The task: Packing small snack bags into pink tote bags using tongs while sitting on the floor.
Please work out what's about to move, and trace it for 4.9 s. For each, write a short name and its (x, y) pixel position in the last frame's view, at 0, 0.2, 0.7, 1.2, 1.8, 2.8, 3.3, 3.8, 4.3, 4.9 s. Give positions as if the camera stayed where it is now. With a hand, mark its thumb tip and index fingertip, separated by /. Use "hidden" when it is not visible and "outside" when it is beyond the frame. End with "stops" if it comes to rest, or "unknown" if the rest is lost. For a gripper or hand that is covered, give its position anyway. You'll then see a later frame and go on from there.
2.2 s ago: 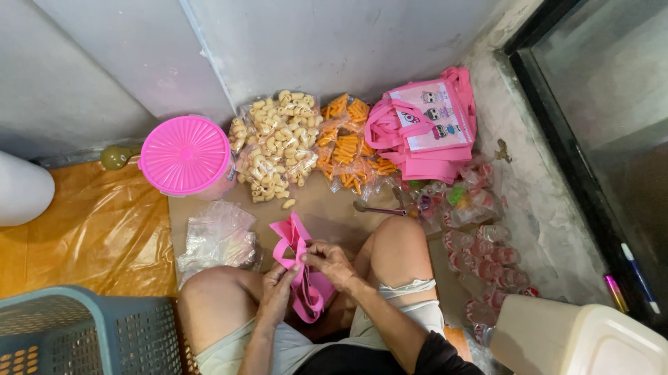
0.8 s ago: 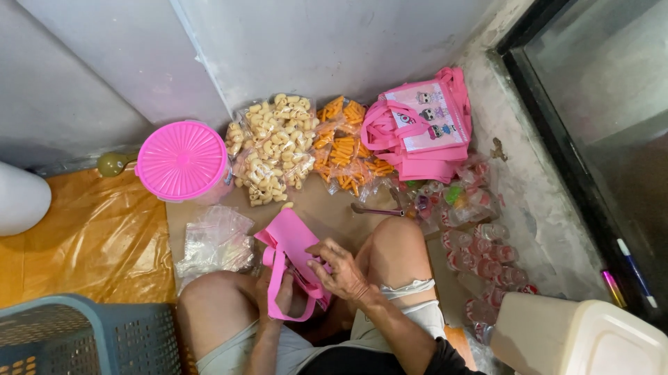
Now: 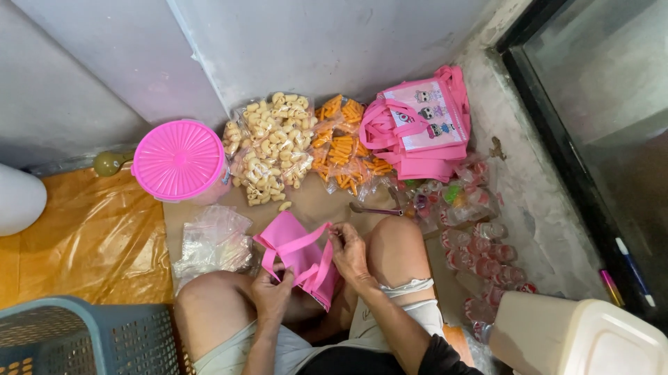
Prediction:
pink tote bag: (299, 258) (300, 250) (296, 255) (306, 247) (301, 251) (293, 246) stops
metal tongs: (380, 209) (380, 209) (380, 209) (380, 209) (380, 209) (380, 209) (380, 209) (382, 196) (391, 204) (406, 196)
left hand: (290, 268)/(288, 267) (294, 269)/(290, 264) (303, 273)/(296, 255) (269, 266)/(264, 260) (313, 270)/(303, 258) (292, 278)/(276, 260) (297, 281)/(274, 253) (301, 282)/(275, 250) (302, 278)/(279, 248) (304, 277)/(280, 248)
right hand: (332, 236)/(330, 234) (324, 251)/(316, 244) (299, 262)/(302, 256) (323, 240)/(324, 248) (313, 250)/(315, 256) (328, 242)/(334, 236) (384, 208)/(382, 204) (387, 205)/(388, 187) (386, 200)/(398, 194) (408, 207)/(414, 203)

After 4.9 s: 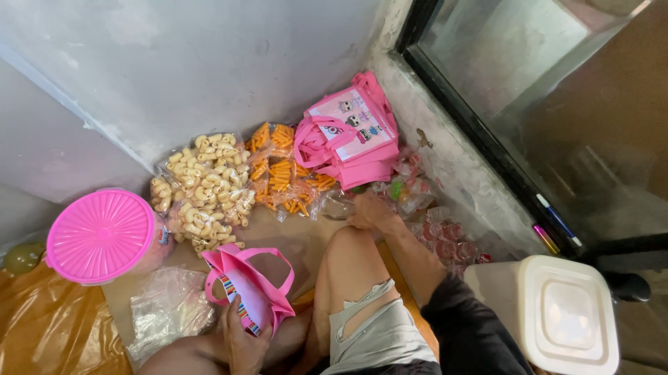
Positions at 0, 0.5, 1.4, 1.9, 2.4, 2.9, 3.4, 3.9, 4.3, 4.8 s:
pink tote bag: (248, 286) (251, 285) (251, 285) (253, 287) (261, 283) (260, 277) (266, 281) stops
metal tongs: (340, 214) (395, 240) (382, 223) (370, 219) (274, 285) (274, 293) (284, 290) stops
small purple candy packet: hidden hidden (372, 213) (349, 206) (256, 283) (250, 269) stops
left hand: (269, 318)/(236, 296) (273, 316)/(240, 294) (272, 315)/(242, 292) (276, 315)/(244, 292) (287, 322)/(251, 291) (264, 315)/(239, 292) stops
right hand: (354, 218)/(359, 213) (396, 253)/(404, 255) (395, 230)/(400, 231) (385, 235)/(389, 240) (292, 292)/(302, 294) (269, 319)/(286, 281) (306, 286)/(326, 261) (349, 313)/(367, 297) (344, 263)/(345, 262) (307, 292)/(326, 287)

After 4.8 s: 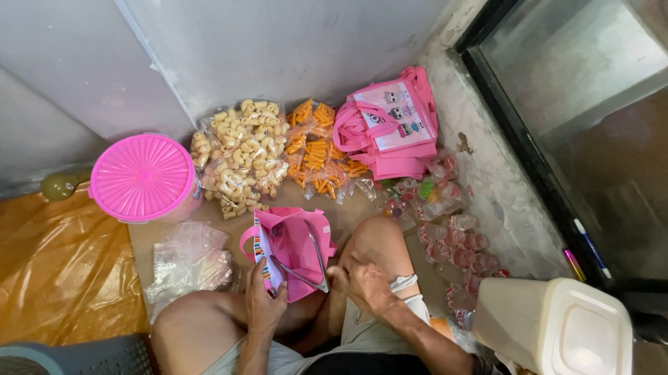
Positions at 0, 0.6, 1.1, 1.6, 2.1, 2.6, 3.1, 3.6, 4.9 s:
pink tote bag: (292, 252) (287, 247) (285, 243) (284, 242) (284, 242) (284, 246) (280, 250) stops
metal tongs: (307, 264) (311, 251) (333, 199) (325, 174) (338, 188) (306, 263) (265, 193) (240, 191) (311, 250)
small purple candy packet: (279, 233) (277, 233) (273, 228) (273, 227) (272, 227) (269, 230) stops
orange stick snack packet: (326, 181) (326, 181) (326, 181) (326, 181) (320, 163) (282, 249) (292, 254) stops
pale puff snack packet: (236, 194) (236, 194) (236, 194) (236, 194) (236, 194) (236, 194) (236, 194) (229, 184) (273, 267)
left hand: (281, 283)/(264, 256) (292, 286)/(262, 255) (288, 287)/(261, 254) (287, 286)/(261, 254) (289, 286)/(259, 254) (294, 287)/(258, 255) (292, 286)/(257, 255) stops
right hand: (330, 269)/(348, 268) (330, 265)/(331, 243) (345, 210)/(344, 215) (329, 189)/(327, 191) (348, 206)/(344, 208) (336, 272)/(320, 257) (279, 211)/(287, 198) (264, 197)/(267, 192) (332, 267)/(337, 249)

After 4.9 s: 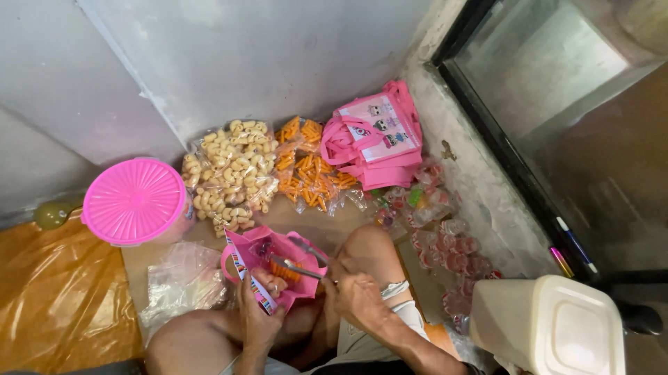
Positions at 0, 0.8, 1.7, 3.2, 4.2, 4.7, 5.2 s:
pink tote bag: (271, 268) (271, 265) (272, 268) (257, 275) (256, 268) (257, 271) outside
metal tongs: (303, 262) (343, 217) (352, 225) stops
left hand: (283, 303)/(246, 272) (285, 300)/(247, 272) (284, 306)/(246, 275) (252, 294)/(241, 281) (254, 277)/(254, 279) (257, 271)/(247, 271) outside
right hand: (325, 277)/(328, 260) (347, 214)/(375, 208) (418, 232)/(432, 223) (266, 272)/(266, 268) (268, 278)/(260, 274) (314, 276)/(312, 269) (318, 281)/(320, 273)

